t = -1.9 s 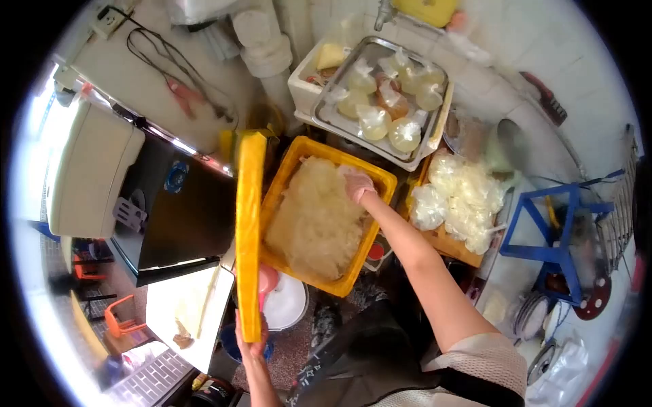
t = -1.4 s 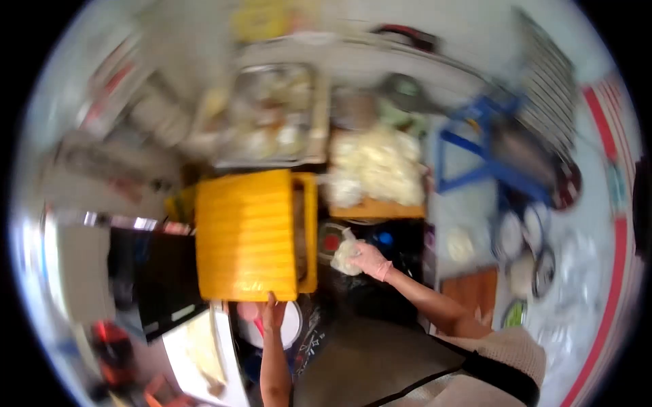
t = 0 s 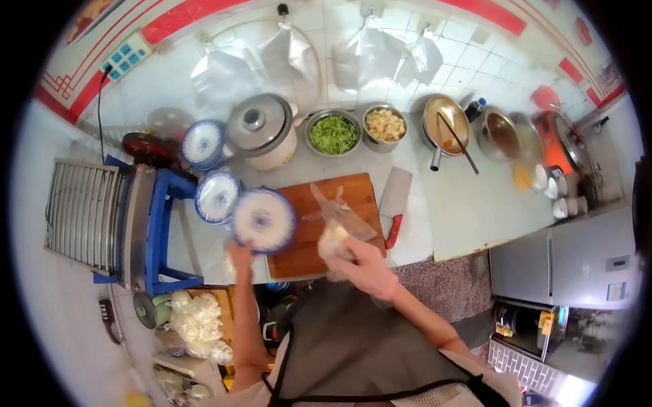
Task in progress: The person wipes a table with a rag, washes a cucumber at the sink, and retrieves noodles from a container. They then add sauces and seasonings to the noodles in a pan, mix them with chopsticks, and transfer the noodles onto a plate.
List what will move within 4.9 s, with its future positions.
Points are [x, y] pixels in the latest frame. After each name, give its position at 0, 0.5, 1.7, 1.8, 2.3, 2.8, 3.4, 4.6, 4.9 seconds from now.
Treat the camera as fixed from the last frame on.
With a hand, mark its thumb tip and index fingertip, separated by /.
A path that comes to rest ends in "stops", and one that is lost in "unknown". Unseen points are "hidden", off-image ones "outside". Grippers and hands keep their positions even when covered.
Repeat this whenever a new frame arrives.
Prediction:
clear plastic bag of noodles: [335, 242] [302, 223] [309, 222] [309, 222] [418, 216] [455, 209] stops
blue and white plate: [263, 220] [302, 225] [309, 222] [309, 222] [414, 218] [448, 212] stops
pair of dark chopsticks: [458, 143] [458, 143] [458, 143] [458, 143] [458, 143] [456, 145] [451, 137] [485, 152] [485, 152]
left hand: [251, 238]/[246, 232] [292, 242]/[288, 233] [218, 228]/[202, 213] [277, 229]/[265, 216] [399, 228]/[396, 213] [408, 213]/[401, 208] [445, 163]/[432, 160] [468, 208]/[466, 196] [467, 213]/[463, 210]
right hand: [334, 255]/[336, 248] [361, 221]/[363, 219] [370, 259]/[369, 252] [371, 253]/[370, 246] [481, 176]/[482, 173] [468, 174]/[465, 176] [459, 169]/[455, 171] [478, 201]/[475, 196] [478, 198]/[474, 196]

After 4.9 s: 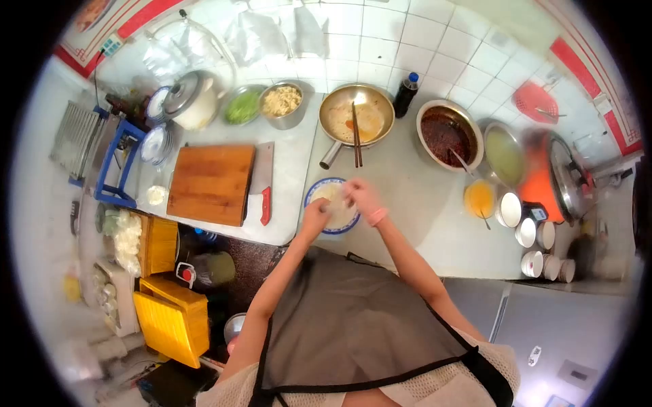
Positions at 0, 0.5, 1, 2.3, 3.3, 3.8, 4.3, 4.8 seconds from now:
clear plastic bag of noodles: [334, 206] [336, 212] [336, 211] [330, 212] [330, 103] hidden hidden hidden
blue and white plate: [332, 206] [332, 206] [332, 206] [333, 212] [328, 103] [306, 180] [339, 198] [339, 198]
pair of dark chopsticks: [357, 134] [357, 134] [357, 134] [357, 134] [357, 134] [357, 134] [357, 134] [363, 156]
dark sauce bottle with blue cap: [405, 95] [405, 95] [405, 95] [405, 95] [405, 95] [405, 95] [412, 86] [412, 110]
left hand: [333, 212]/[330, 206] [327, 208]/[327, 199] [318, 204]/[321, 202] [318, 220]/[307, 206] [333, 119]/[318, 102] [290, 179]/[293, 184] [325, 149]/[329, 151] [343, 155]/[340, 161]
right hand: [344, 195]/[343, 192] [343, 202]/[344, 200] [345, 205]/[351, 209] [331, 199]/[324, 190] [373, 206]/[371, 193] [410, 119]/[423, 111] [406, 80]/[420, 80] [413, 118]/[418, 95]

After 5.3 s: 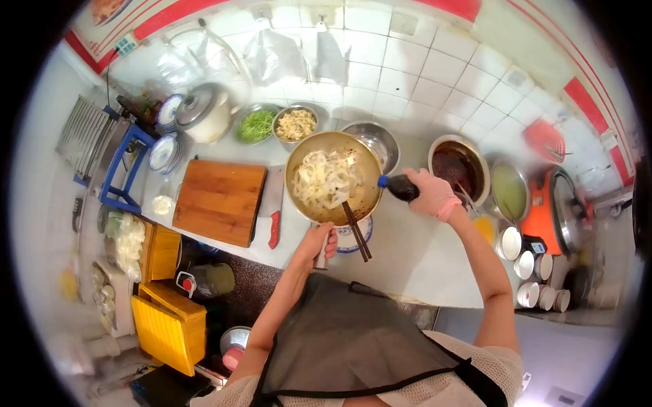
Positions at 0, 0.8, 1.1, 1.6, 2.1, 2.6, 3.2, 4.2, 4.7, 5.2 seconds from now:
yellow ribbed box lid: [162, 335] [162, 335] [162, 335] [162, 335] [162, 335] [162, 335] [162, 335] [162, 335] [153, 336] [143, 359]
pair of dark chopsticks: [357, 231] [283, 220] [278, 206] [274, 191] [268, 194] [270, 202] [295, 211] [384, 182] stops
golden frying pan: [333, 178] [261, 185] [259, 174] [258, 160] [251, 166] [251, 170] [277, 170] [368, 147] stops
dark sauce bottle with blue cap: [403, 187] [407, 125] stops
handful of beige gluten cubes: hidden hidden [288, 124] [262, 138] [255, 152] [247, 156] [274, 154] hidden hidden hidden
left hand: [333, 223]/[332, 233] [265, 224]/[267, 233] [261, 209]/[262, 218] [258, 193]/[259, 201] [253, 198]/[255, 205] [253, 203]/[255, 212] [274, 207]/[274, 216] [227, 239]/[236, 237] [183, 341]/[187, 332] [178, 377]/[176, 371]
right hand: [415, 199]/[409, 175] [379, 128]/[392, 121] [289, 122]/[290, 113] [269, 124]/[269, 119] [280, 111]/[283, 112] [296, 126]/[295, 126] [281, 136]/[279, 132] [290, 226]/[285, 222] [170, 307]/[171, 306] [155, 316]/[156, 316]

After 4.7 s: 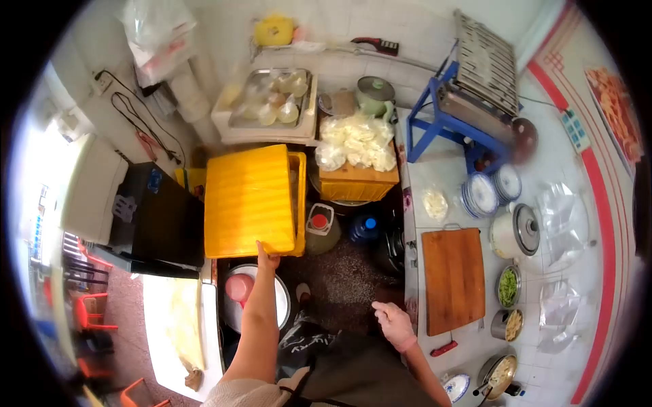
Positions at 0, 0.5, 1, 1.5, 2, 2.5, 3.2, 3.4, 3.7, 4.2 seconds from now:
yellow ribbed box lid: [250, 201] [212, 199] [199, 202] [197, 205] [206, 200] [210, 203] [234, 202] [254, 198] [260, 201] [260, 201]
left hand: [256, 243]/[269, 243] [206, 253]/[213, 250] [201, 256]/[206, 253] [200, 258]/[205, 256] [198, 259]/[206, 253] [200, 256]/[207, 249] [219, 251]/[227, 245] [250, 242]/[256, 238] [269, 250]/[274, 255] [464, 353]/[462, 356]
right hand: [381, 313]/[377, 307] [310, 238]/[307, 234] [287, 208]/[290, 207] [278, 215]/[280, 214] [276, 223]/[275, 216] [285, 222]/[285, 218] [281, 202]/[278, 202] [311, 222]/[308, 221] [417, 315]/[414, 309] [519, 401]/[521, 398]

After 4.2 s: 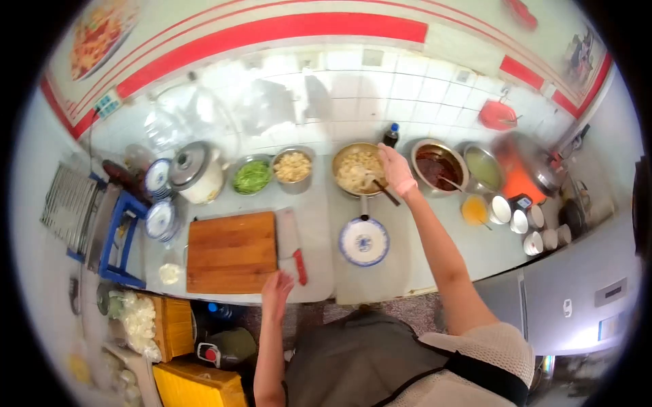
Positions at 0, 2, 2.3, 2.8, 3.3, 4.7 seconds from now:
pair of dark chopsticks: [386, 192] [490, 281] [497, 259] [497, 240] [490, 224] [493, 224]
golden frying pan: [361, 169] [439, 254] [453, 242] [455, 225] [448, 209] [451, 211]
metal sauce ladle: [451, 183] hidden [501, 195] [492, 168] [479, 156] [483, 181]
left hand: [275, 274]/[283, 272] [459, 287]/[462, 288] [468, 270]/[473, 275] [468, 252]/[475, 257] [461, 235]/[469, 240] [465, 237]/[472, 242]
right hand: [383, 154]/[381, 148] [485, 198]/[477, 195] [491, 187]/[484, 187] [483, 161]/[477, 163] [471, 146]/[467, 148] [468, 192]/[464, 188]

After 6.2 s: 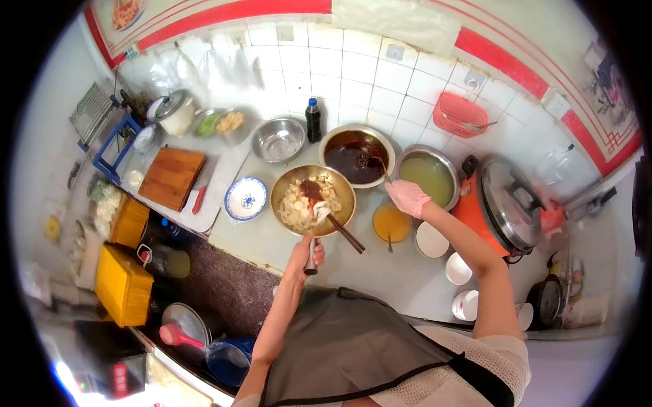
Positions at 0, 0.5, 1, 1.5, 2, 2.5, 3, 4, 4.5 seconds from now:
pair of dark chopsticks: [345, 233] [344, 235] [343, 237] [346, 237] [338, 225] [341, 220] [339, 223] [188, 178] [177, 164]
golden frying pan: [313, 200] [312, 203] [311, 205] [314, 204] [304, 193] [306, 186] [305, 189] [173, 161] [168, 151]
metal sauce ladle: [381, 167] [379, 180] [377, 180] [367, 147] [351, 141] [331, 185] [360, 158] [355, 175] [355, 175]
right hand: [396, 194]/[395, 191] [396, 204]/[395, 201] [404, 193]/[398, 191] [382, 139]/[379, 142] [376, 145]/[371, 144] [366, 227]/[353, 214] [393, 187]/[386, 181] [197, 121]/[196, 118] [200, 117]/[200, 115]

